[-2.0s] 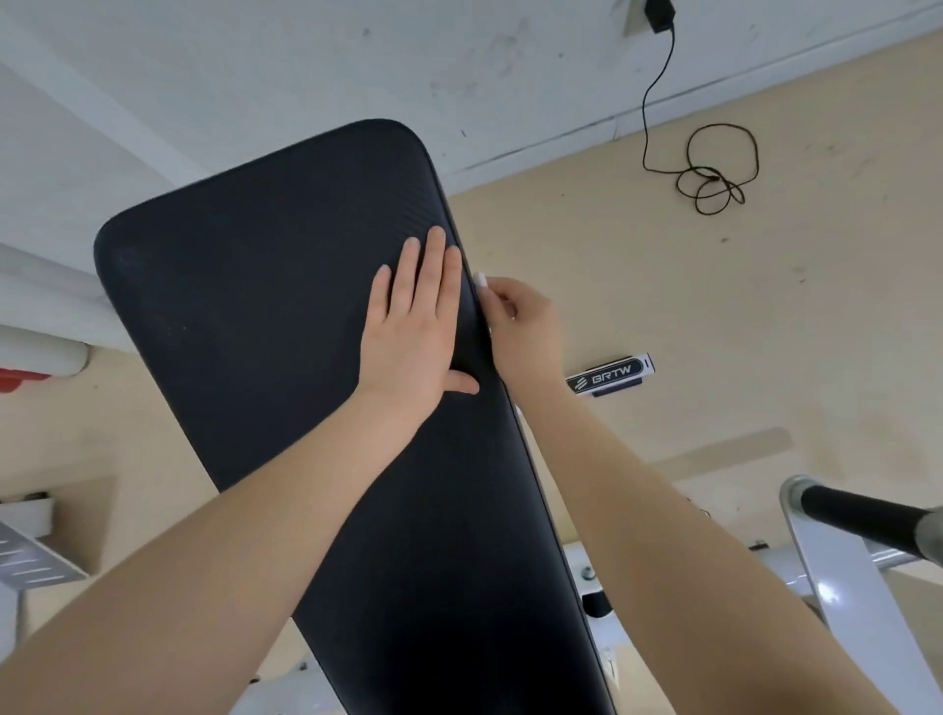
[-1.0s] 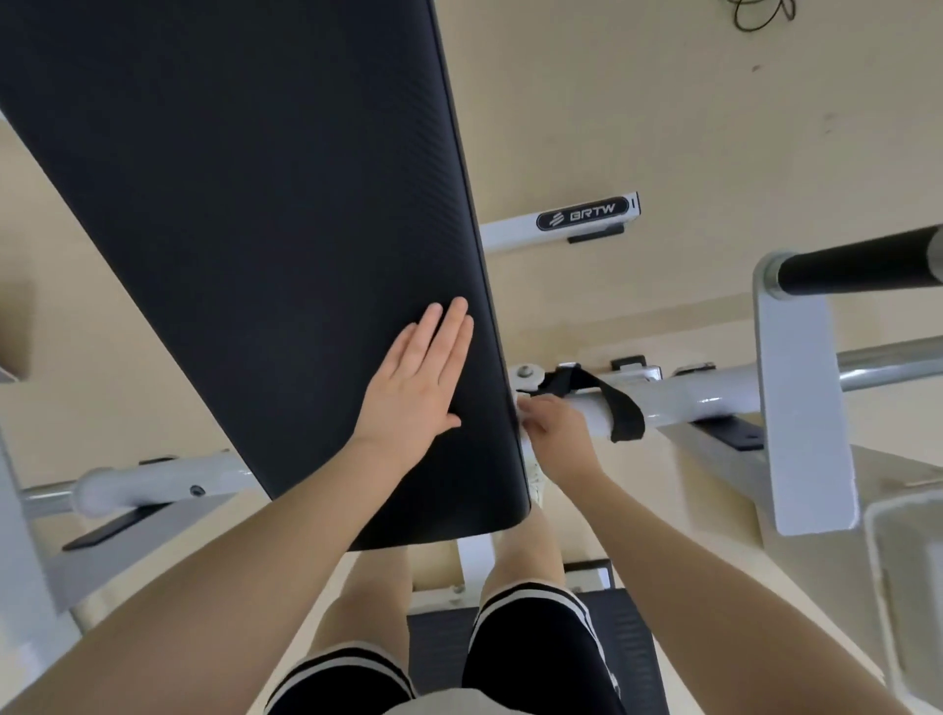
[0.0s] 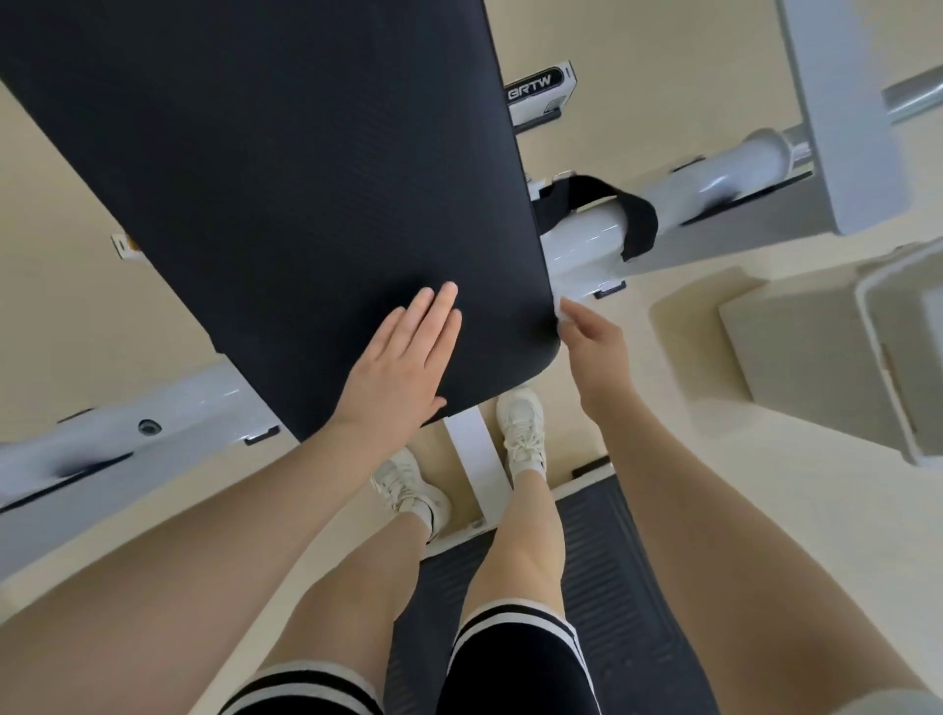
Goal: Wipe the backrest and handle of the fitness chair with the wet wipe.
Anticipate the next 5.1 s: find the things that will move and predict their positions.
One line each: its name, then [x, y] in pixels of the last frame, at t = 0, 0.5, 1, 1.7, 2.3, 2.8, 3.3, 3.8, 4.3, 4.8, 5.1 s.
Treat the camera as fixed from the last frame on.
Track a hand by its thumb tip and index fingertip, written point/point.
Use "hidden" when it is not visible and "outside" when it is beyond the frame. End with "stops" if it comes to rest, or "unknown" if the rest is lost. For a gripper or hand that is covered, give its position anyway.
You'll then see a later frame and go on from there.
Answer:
white wet wipe: [561, 310] [438, 428] [188, 387] [153, 544] outside outside outside outside outside outside outside
left hand: [429, 404]/[439, 309] [343, 435]/[318, 368] [291, 500]/[278, 456] [133, 566]/[149, 531] outside outside outside outside outside outside outside
right hand: [562, 323]/[556, 299] [442, 434]/[443, 424] [230, 371]/[194, 376] [125, 525]/[105, 537] outside outside outside outside outside outside outside

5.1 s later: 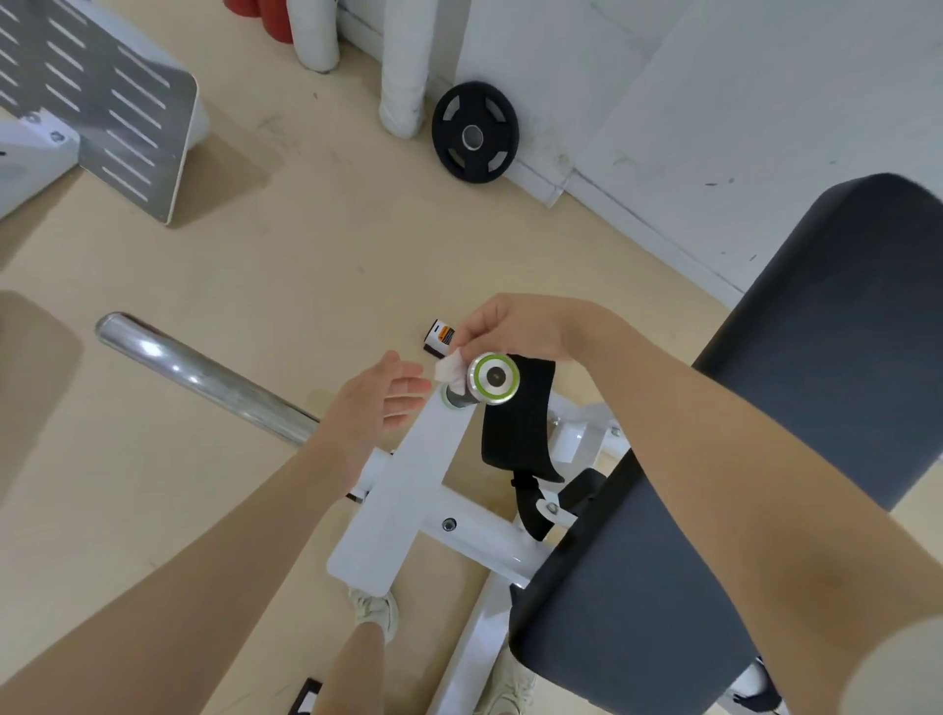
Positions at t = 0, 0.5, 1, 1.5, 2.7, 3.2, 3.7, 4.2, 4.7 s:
white wet wipe: [451, 369] [746, 496] outside outside outside outside outside outside outside
left hand: [392, 350]/[429, 370] [723, 497]/[722, 474] outside outside outside outside outside outside outside
right hand: [456, 357]/[449, 364] [758, 474]/[748, 481] outside outside outside outside outside outside outside

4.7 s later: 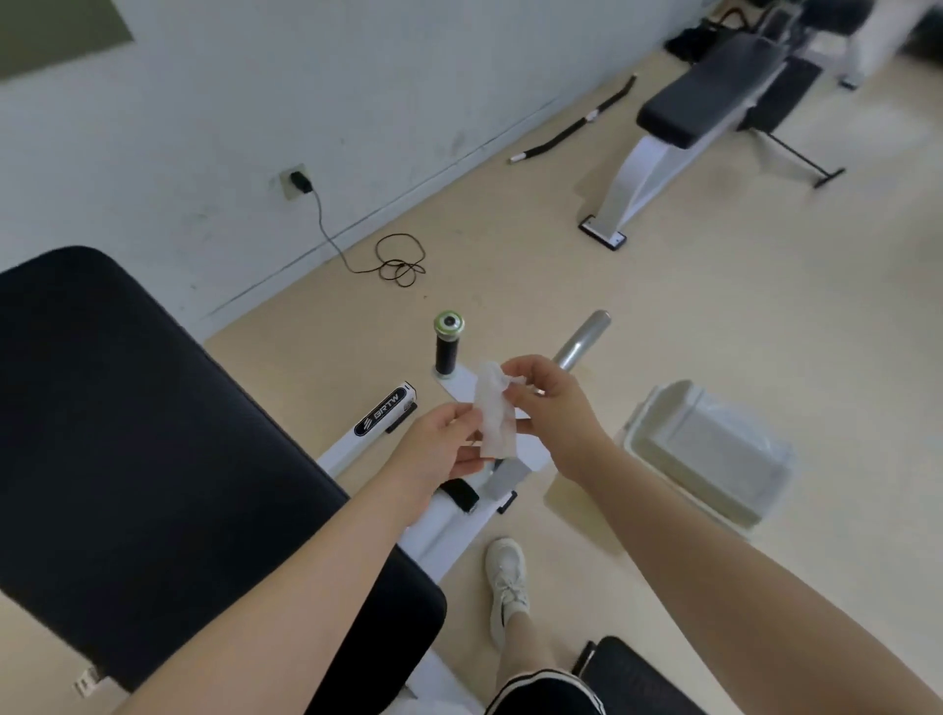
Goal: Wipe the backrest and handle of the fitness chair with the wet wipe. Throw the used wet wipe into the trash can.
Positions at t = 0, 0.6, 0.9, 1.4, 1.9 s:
white wet wipe: [495, 408] [677, 407] [797, 395] [832, 444] [739, 478]
left hand: [478, 409]/[493, 414] [681, 389]/[679, 400] [780, 389]/[790, 386] [763, 418]/[771, 423] [714, 411]/[702, 431]
right hand: [507, 390]/[497, 379] [679, 423]/[673, 413] [784, 400]/[797, 377] [826, 445]/[827, 439] [742, 477]/[740, 478]

